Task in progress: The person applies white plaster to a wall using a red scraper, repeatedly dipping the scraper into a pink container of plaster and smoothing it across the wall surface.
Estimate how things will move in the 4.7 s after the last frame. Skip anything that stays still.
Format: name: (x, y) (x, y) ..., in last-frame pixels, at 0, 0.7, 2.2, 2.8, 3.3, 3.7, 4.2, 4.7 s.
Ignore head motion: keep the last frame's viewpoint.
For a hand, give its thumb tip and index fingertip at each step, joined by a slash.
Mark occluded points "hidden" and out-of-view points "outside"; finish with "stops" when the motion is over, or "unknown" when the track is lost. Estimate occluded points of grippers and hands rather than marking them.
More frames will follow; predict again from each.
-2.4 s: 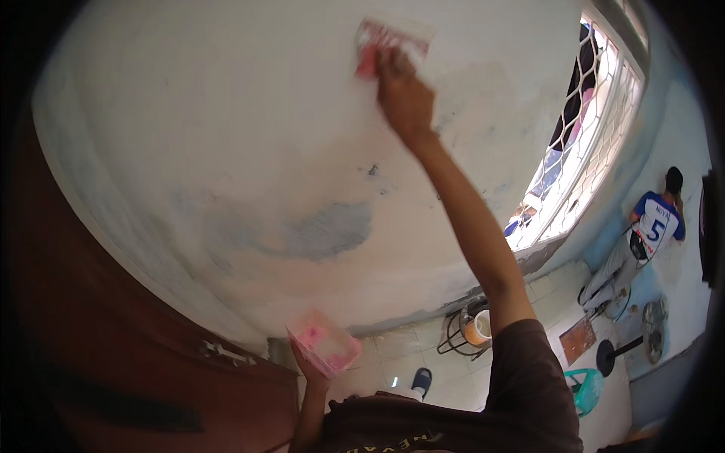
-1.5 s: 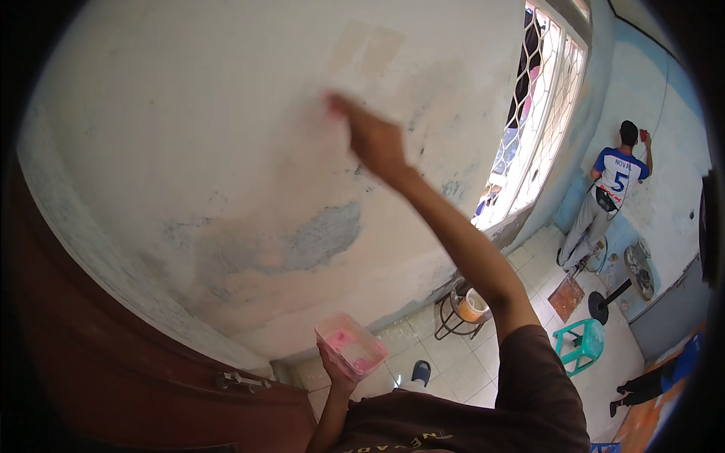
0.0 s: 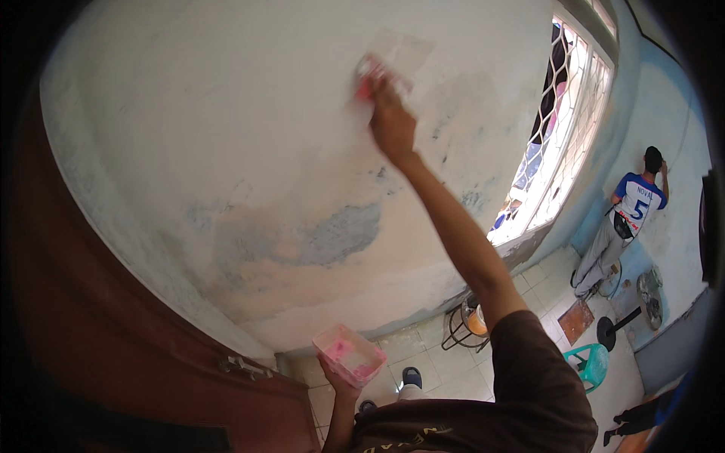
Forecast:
red plastic scraper: (378, 80) (305, 157) (407, 50) (424, 42) (353, 110) (365, 108) (403, 52) (453, 28)
pink plastic plaster container: (350, 356) (357, 339) (347, 352) (345, 350) (343, 348) (350, 346) (343, 337) (330, 336)
left hand: (320, 353)/(337, 338) (328, 340)/(348, 325) (317, 351)/(337, 335) (314, 349)/(334, 332) (312, 352)/(327, 333) (319, 347)/(336, 331) (312, 336)/(332, 319) (298, 337)/(317, 319)
right hand: (380, 110)/(375, 77) (329, 175)/(313, 150) (421, 72)/(411, 42) (438, 64)/(427, 36) (377, 123)/(353, 104) (374, 137)/(355, 106) (408, 49)/(418, 55) (459, 42)/(458, 24)

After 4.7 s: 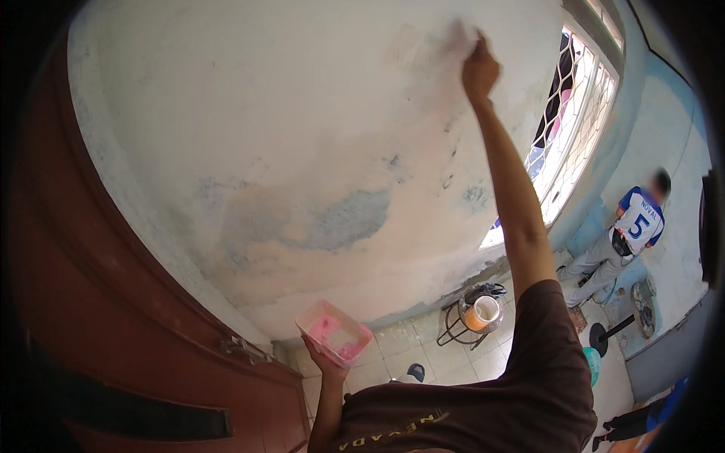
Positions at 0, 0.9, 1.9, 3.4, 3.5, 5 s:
red plastic scraper: (470, 36) (340, 125) (448, 42) (500, 298) (500, 296) (504, 301)
pink plastic plaster container: (334, 333) (340, 350) (350, 351) (481, 350) (482, 351) (476, 341)
left hand: (303, 333)/(321, 316) (308, 351)/(325, 330) (319, 356)/(333, 337) (452, 346)/(458, 332) (453, 347)/(459, 333) (446, 339)/(455, 323)
right hand: (474, 50)/(475, 32) (352, 145)/(334, 123) (456, 57)/(450, 37) (505, 288)/(502, 284) (504, 284)/(502, 282) (512, 290)/(503, 278)

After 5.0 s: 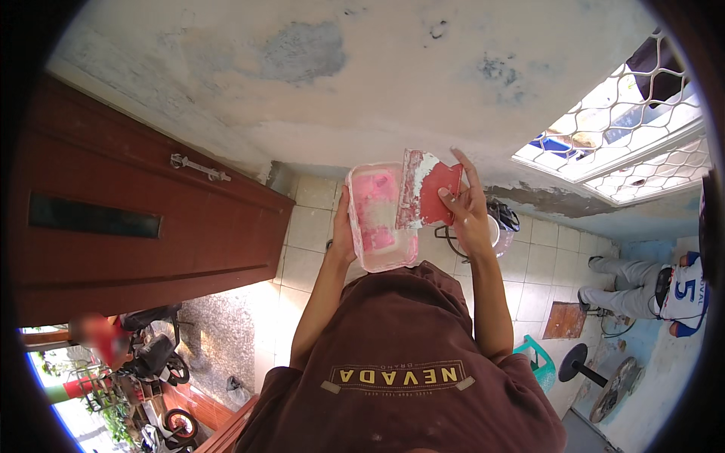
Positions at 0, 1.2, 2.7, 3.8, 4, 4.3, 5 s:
red plastic scraper: (428, 189) (422, 188) (460, 191) (448, 173) (449, 168) (451, 163) (447, 187)
pink plastic plaster container: (382, 216) (384, 238) (390, 202) (403, 224) (406, 226) (404, 231) (384, 208)
left hand: (342, 187)/(376, 181) (352, 202)/(379, 202) (361, 173)/(392, 173) (381, 183)/(399, 187) (381, 187)/(401, 190) (378, 192)/(399, 195) (346, 178)/(384, 178)
right hand: (445, 184)/(448, 162) (435, 169)/(445, 163) (472, 205)/(478, 174) (464, 161)/(471, 151) (466, 157)/(475, 148) (468, 154)/(478, 147) (463, 196)/(470, 185)

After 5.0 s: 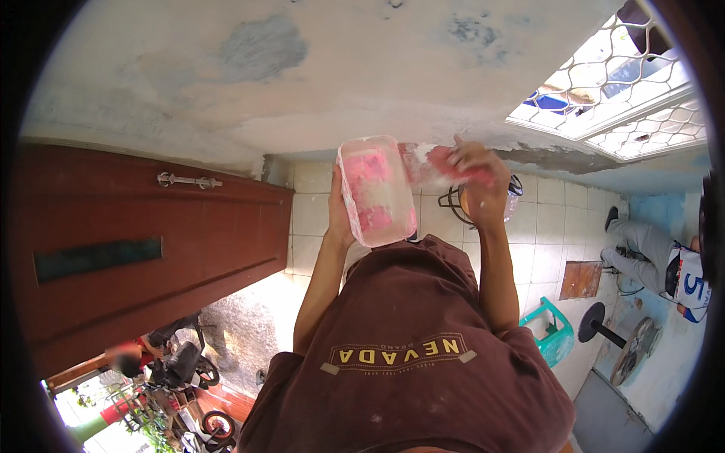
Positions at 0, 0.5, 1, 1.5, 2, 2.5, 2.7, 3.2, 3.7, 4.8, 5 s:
red plastic scraper: (436, 164) (425, 188) (446, 180) (430, 187) (434, 182) (434, 163) (434, 159) (464, 168) (426, 180) stops
pink plastic plaster container: (377, 191) (372, 190) (388, 202) (396, 218) (400, 223) (416, 241) (413, 249) (387, 220) (382, 210) (391, 219) (392, 215)
left hand: (334, 166)/(374, 160) (332, 165)/(370, 157) (351, 168)/(387, 166) (369, 174)/(399, 175) (380, 181)/(402, 181) (395, 202)/(417, 204) (393, 212)/(411, 212) (347, 193)/(384, 189) (343, 182)/(381, 177) (366, 175)/(394, 175) (368, 175)/(395, 174)
right hand: (455, 173)/(461, 160) (446, 204)/(443, 197) (467, 187)/(468, 150) (439, 168)/(447, 141) (442, 164)/(456, 137) (445, 148)/(460, 125) (447, 144)/(466, 122) (475, 179)/(471, 154) (452, 214)/(444, 179) (429, 162)/(432, 138) (428, 160)/(432, 135)

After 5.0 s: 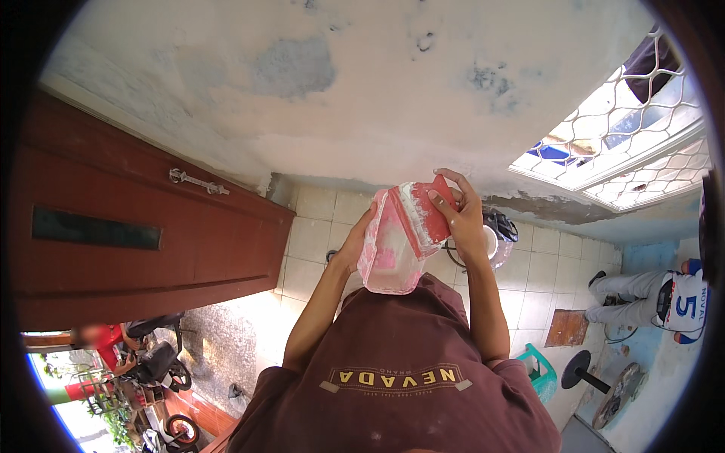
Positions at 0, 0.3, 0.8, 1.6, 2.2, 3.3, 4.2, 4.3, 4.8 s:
red plastic scraper: (425, 215) (427, 189) (416, 169) (447, 170) outside outside outside hidden outside
pink plastic plaster container: (391, 243) (401, 253) (403, 251) (358, 222) (292, 205) (260, 193) (256, 199) (251, 199) (246, 208)
left hand: (373, 203)/(398, 206) (383, 210)/(401, 213) (381, 209)/(403, 213) (325, 200)/(360, 195) (263, 190)/(295, 177) (242, 180)/(265, 172) (239, 186)/(260, 181) (232, 185)/(256, 179) (232, 196)/(256, 191)
right hand: (431, 194)/(438, 172) (437, 170)/(447, 153) (429, 152)/(438, 136) (464, 169)/(463, 159) outside outside outside unknown

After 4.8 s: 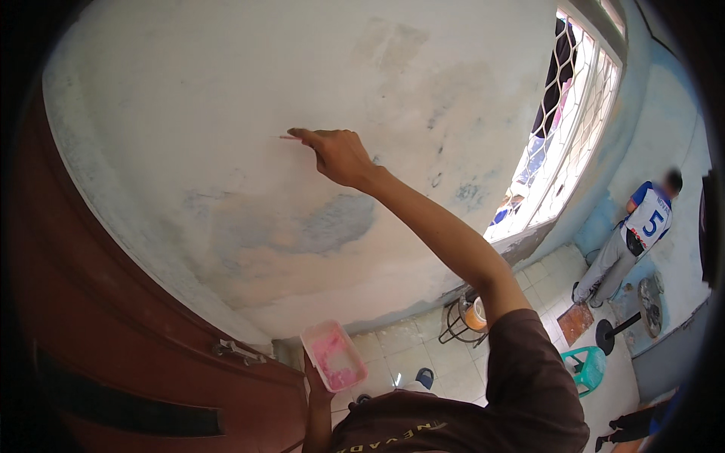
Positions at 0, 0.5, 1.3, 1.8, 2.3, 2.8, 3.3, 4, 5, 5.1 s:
red plastic scraper: (291, 138) (356, 92) (406, 32) (391, 76) (405, 48) (403, 56) (407, 57) (454, 269) (490, 285) (489, 287)
pink plastic plaster container: (334, 357) (344, 351) (334, 354) (334, 343) (339, 343) (357, 337) (392, 329) (433, 321) (459, 324) (460, 324)
left hand: (315, 350)/(336, 339) (320, 346)/(340, 334) (314, 343)/(337, 334) (309, 335)/(332, 325) (314, 334)/(335, 322) (330, 331)/(348, 317) (365, 325)/(379, 307) (405, 325)/(415, 308) (432, 321)/(437, 307) (431, 320)/(438, 306)
right hand: (336, 137)/(308, 118) (370, 116)/(354, 89) (411, 56)/(396, 26) (398, 99)/(379, 72) (415, 74)/(394, 47) (422, 75)/(396, 56) (427, 77)/(403, 61) (464, 268)/(457, 261) (497, 274)/(488, 271) (496, 274)/(487, 271)

